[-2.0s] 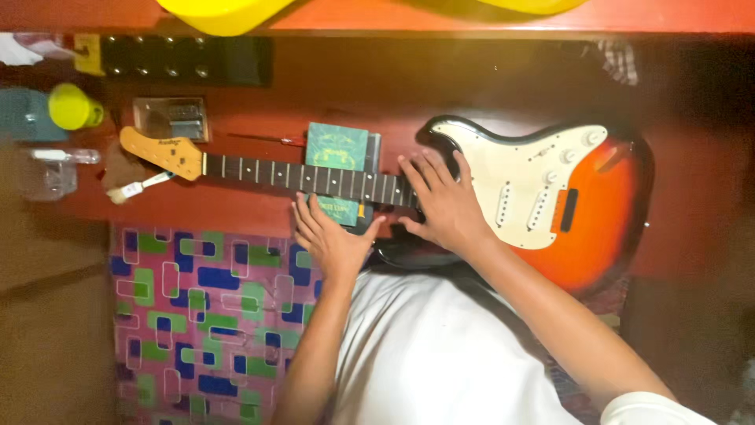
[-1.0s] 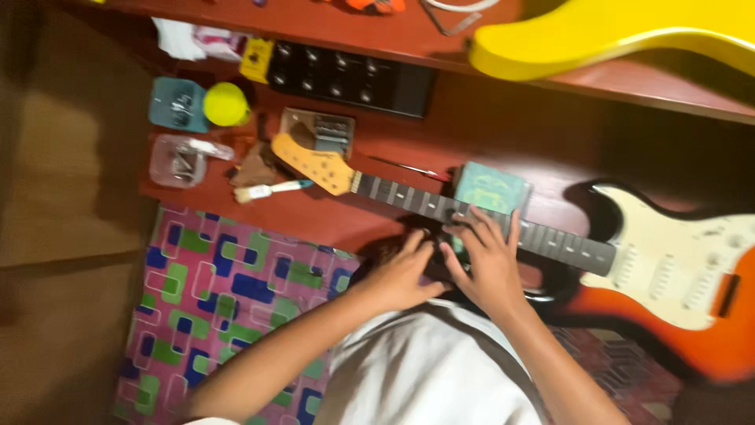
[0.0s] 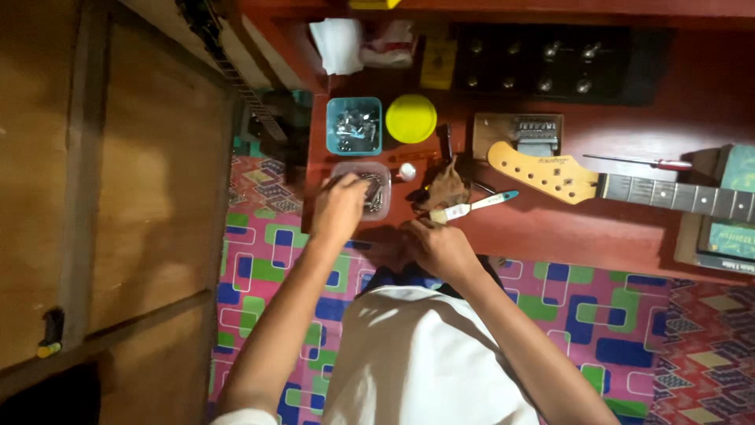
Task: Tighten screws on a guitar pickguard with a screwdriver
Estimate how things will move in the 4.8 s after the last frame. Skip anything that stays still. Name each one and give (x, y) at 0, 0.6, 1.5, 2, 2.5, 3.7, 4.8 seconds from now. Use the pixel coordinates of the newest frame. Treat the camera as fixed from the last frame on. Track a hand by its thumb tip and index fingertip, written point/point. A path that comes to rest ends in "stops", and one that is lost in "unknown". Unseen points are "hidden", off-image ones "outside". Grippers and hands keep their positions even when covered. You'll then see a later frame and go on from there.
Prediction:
left hand: (364, 191)/(370, 186) (363, 184)/(361, 184) (328, 183)/(328, 181) (333, 205)/(333, 189) (328, 205)/(328, 188) (333, 202)/(334, 192) (338, 202)/(338, 194)
right hand: (408, 243)/(407, 230) (385, 224)/(393, 215) (377, 206)/(393, 201) (367, 209)/(375, 211) (395, 202)/(394, 202) (387, 199)/(386, 203) (357, 191)/(357, 210)

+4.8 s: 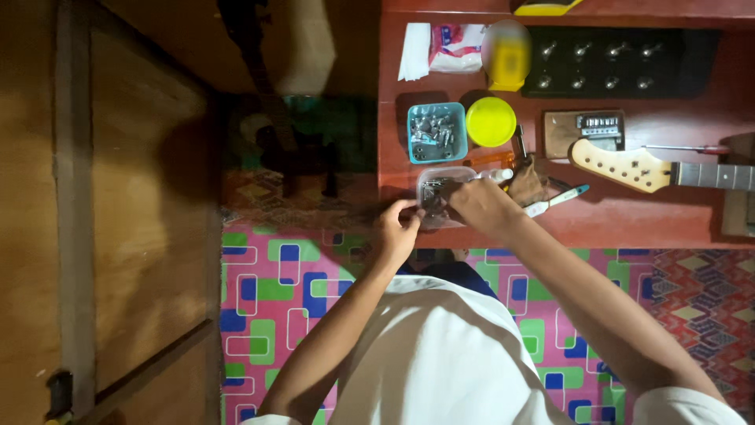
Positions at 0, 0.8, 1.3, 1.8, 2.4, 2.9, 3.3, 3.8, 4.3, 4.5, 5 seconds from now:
right hand: (458, 198)/(465, 218) (475, 203)/(474, 205) (467, 205)/(467, 209) (452, 208)/(449, 211) (423, 217)/(424, 213) (419, 222)/(426, 218) (418, 221)/(426, 215) (421, 221)/(422, 210) (422, 225)/(421, 218) (426, 225)/(423, 215) (421, 220)/(418, 208)

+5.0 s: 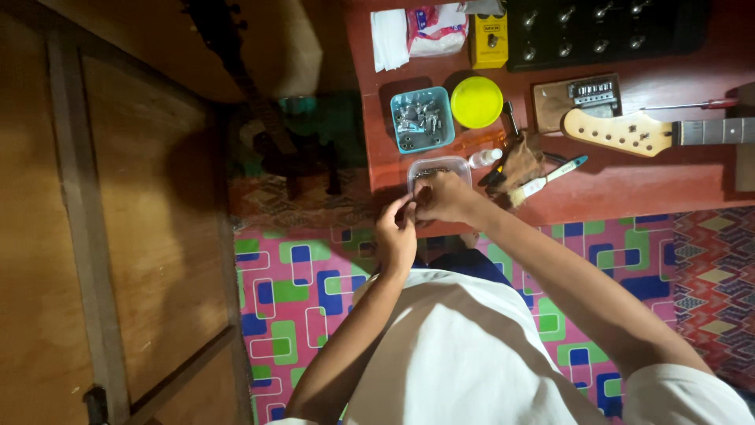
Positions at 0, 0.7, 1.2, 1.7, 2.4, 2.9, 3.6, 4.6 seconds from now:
right hand: (417, 212)/(413, 200) (417, 208)/(421, 196) (431, 203)/(432, 203) (413, 211)/(419, 209) (416, 215)/(415, 209) (419, 218)/(414, 213) (421, 205)/(427, 204) (423, 200)/(421, 188)

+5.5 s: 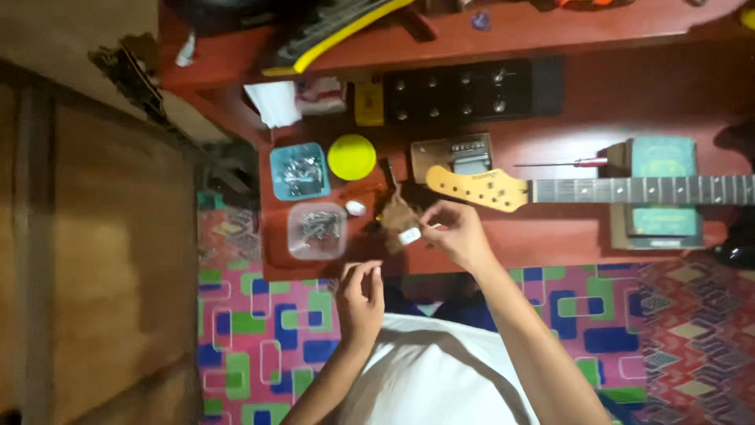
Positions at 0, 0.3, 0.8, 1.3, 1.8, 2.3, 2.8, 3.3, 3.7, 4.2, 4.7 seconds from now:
left hand: (376, 270)/(380, 265) (446, 271)/(450, 264) (559, 218)/(568, 211) (636, 214)/(646, 207) (665, 217)/(675, 208) (682, 217)/(693, 211) (555, 245)/(556, 235) (439, 244)/(440, 237) (438, 237)/(440, 223) (594, 170)/(598, 163) (600, 158)/(599, 152)
right hand: (421, 233)/(423, 222) (540, 212)/(540, 201) (672, 172)/(685, 150) (688, 158)/(695, 151) (696, 159)/(694, 153) (724, 159)/(715, 151) (687, 216)/(688, 205) (545, 234)/(546, 226) (536, 236)/(538, 225) (660, 234)/(681, 221) outside

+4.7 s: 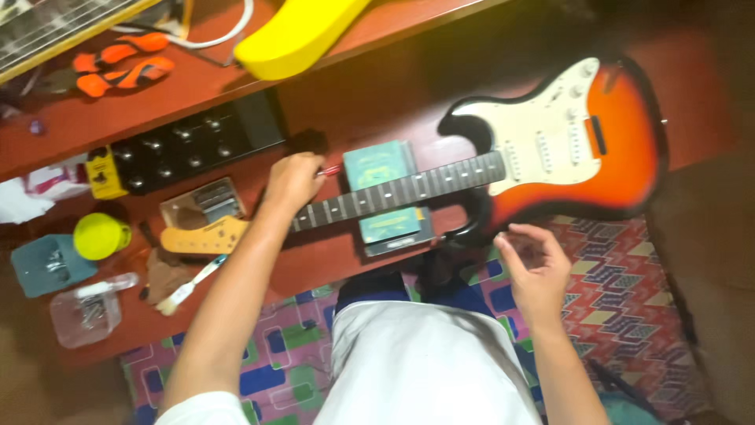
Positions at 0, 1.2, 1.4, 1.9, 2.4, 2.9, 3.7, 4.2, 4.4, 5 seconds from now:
red-handled screwdriver: (316, 174) (551, 177) (591, 180) (611, 170) (618, 162) (681, 156) (682, 154) (679, 157) (678, 156) (670, 149)
small metal screw: hidden hidden hidden hidden hidden hidden (618, 155) (619, 156) (620, 157) (637, 151)
left hand: (323, 177)/(322, 171) (577, 171)/(591, 154) (621, 176)/(632, 157) (643, 162)/(654, 146) (650, 157)/(659, 139) (719, 151)/(732, 131) (614, 163)/(615, 158) stops
right hand: (495, 239)/(510, 226) (632, 157)/(645, 140) (628, 160)/(637, 142) (620, 166)/(616, 152) (621, 161)/(616, 146) (691, 171)/(678, 164) (708, 130)/(676, 155) (701, 133)/(673, 160) (696, 133)/(672, 159) (684, 127)/(666, 153)

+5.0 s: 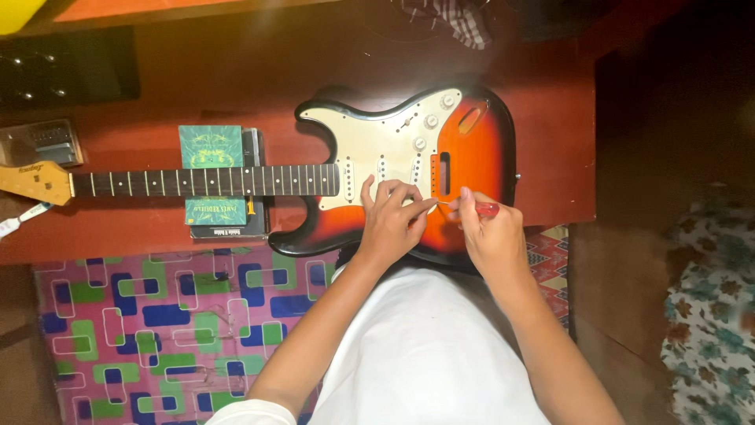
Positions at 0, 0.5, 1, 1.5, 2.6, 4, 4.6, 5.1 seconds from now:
red-handled screwdriver: (471, 208) (477, 205) (471, 206) (478, 206) (477, 206) (428, 187) (277, 167) (293, 166)
left hand: (425, 210)/(432, 205) (425, 208)/(431, 204) (447, 207)/(455, 188) (486, 217)/(494, 208) (484, 218)/(490, 206) (244, 205)/(258, 204) (199, 160)/(204, 161) (195, 145)/(202, 143)
right hand: (464, 192)/(451, 212) (472, 188)/(454, 210) (462, 190)/(454, 212) (476, 213)/(477, 213) (465, 207)/(467, 200) (430, 164)/(422, 177) (271, 175)/(264, 170) (288, 173)/(280, 161)

